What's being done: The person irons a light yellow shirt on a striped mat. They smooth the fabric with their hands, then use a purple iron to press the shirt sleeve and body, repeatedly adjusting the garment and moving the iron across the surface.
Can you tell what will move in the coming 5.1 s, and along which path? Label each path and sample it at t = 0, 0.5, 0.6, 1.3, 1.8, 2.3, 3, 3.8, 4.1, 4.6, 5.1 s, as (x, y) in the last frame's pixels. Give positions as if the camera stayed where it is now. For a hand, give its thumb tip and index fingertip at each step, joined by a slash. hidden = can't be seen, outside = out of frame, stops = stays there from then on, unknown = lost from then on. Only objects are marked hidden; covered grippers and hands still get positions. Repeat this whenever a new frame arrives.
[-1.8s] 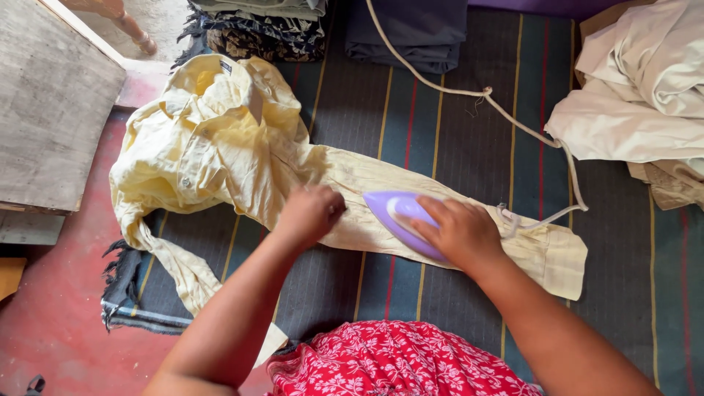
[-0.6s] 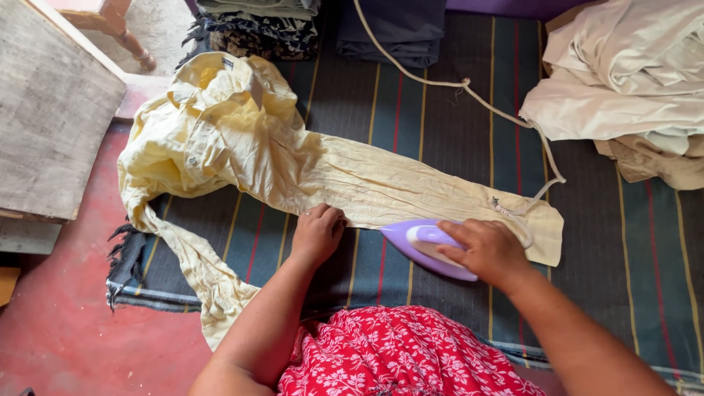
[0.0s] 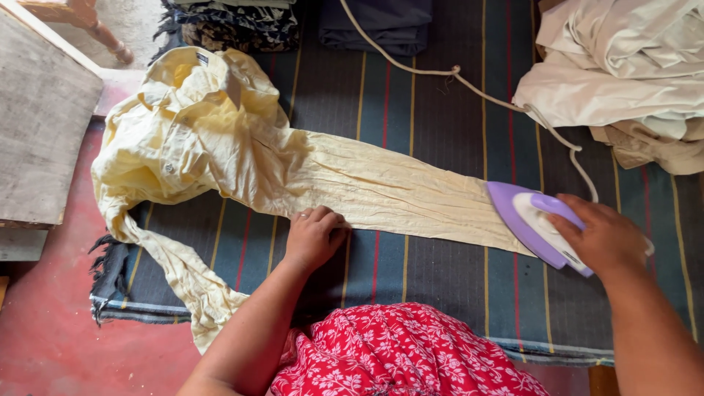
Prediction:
purple and white iron: (541, 225) (464, 199) (467, 204) (532, 235) (451, 211) (427, 205) (404, 203) (410, 147) (431, 125) (461, 115) (461, 115)
left hand: (345, 231)/(341, 222) (355, 228)/(358, 224) stops
right hand: (550, 220)/(562, 197) (469, 194)/(477, 171) (471, 200)/(478, 176) (542, 235)/(551, 209) (452, 208)/(463, 185) (427, 205)/(436, 182) (402, 203)/(409, 179) (407, 140)/(411, 116) (441, 116)/(432, 96) (526, 207)/(541, 186) (527, 238)/(548, 232)

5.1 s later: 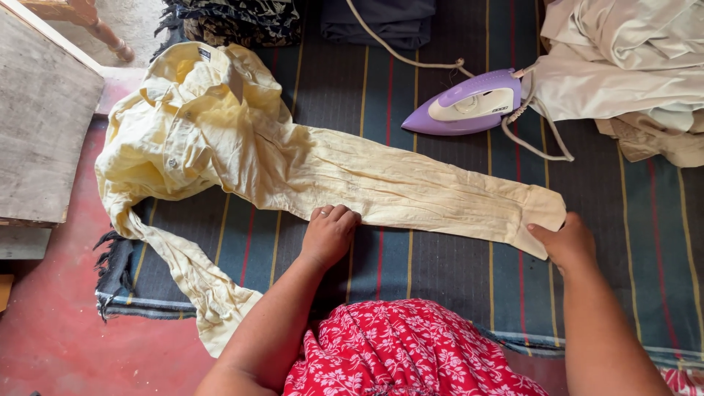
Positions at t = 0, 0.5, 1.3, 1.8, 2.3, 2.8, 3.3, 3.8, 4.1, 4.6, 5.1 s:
purple and white iron: (468, 106) (468, 106) (468, 106) (468, 106) (468, 106) (468, 106) (468, 106) (468, 106) (455, 113) (420, 196) (386, 161)
light yellow long-sleeved shirt: (236, 145) (243, 149) (238, 159) (236, 163) (242, 158) (240, 167) (235, 166) (236, 172) stops
left hand: (355, 224)/(357, 220) (387, 233)/(389, 229) (332, 137)/(337, 132) (313, 161)/(317, 159) (346, 129)/(343, 124) (344, 140)/(345, 135) (320, 138)/(326, 135) (320, 144)/(322, 139) (319, 143)/(321, 138) (317, 143)/(321, 138) (321, 133)/(321, 118)
right hand: (530, 230)/(552, 224) (593, 210)/(609, 209) (488, 194)/(500, 171) (520, 197)/(528, 202) (400, 219)/(399, 199) (385, 253)/(387, 247) (474, 211)/(481, 197) (474, 152)/(483, 125) (464, 112)/(463, 88) (438, 202)/(430, 178) (390, 159)/(382, 135)

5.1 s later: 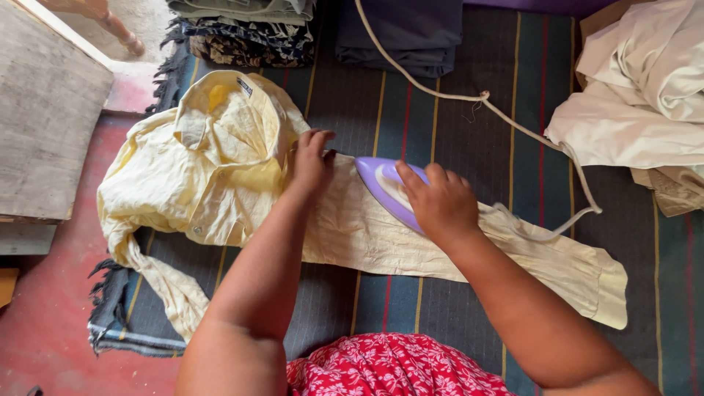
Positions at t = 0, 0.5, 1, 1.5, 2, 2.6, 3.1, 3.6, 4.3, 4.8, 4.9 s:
purple and white iron: (401, 196) (420, 254) (386, 222) (372, 186) (402, 259) (363, 195) (407, 272) (372, 273) (415, 199) (445, 264) (469, 266)
left hand: (332, 149)/(334, 134) (338, 236)/(330, 191) (338, 241)/(326, 210) (332, 234)/(318, 219) (322, 199)/(307, 172) (306, 173)/(306, 175) (302, 168)/(306, 181) (303, 166)/(305, 179) (303, 169)/(304, 178) (306, 170)/(306, 173) (307, 172)/(305, 169)
right hand: (406, 191)/(400, 166) (422, 266)/(421, 234) (380, 222)/(382, 194) (361, 174)/(365, 147) (402, 266)/(401, 236) (355, 184)/(356, 158) (411, 281)/(400, 255) (374, 288)/(361, 265) (412, 187)/(418, 161) (457, 274)/(450, 247) (474, 274)/(480, 245)

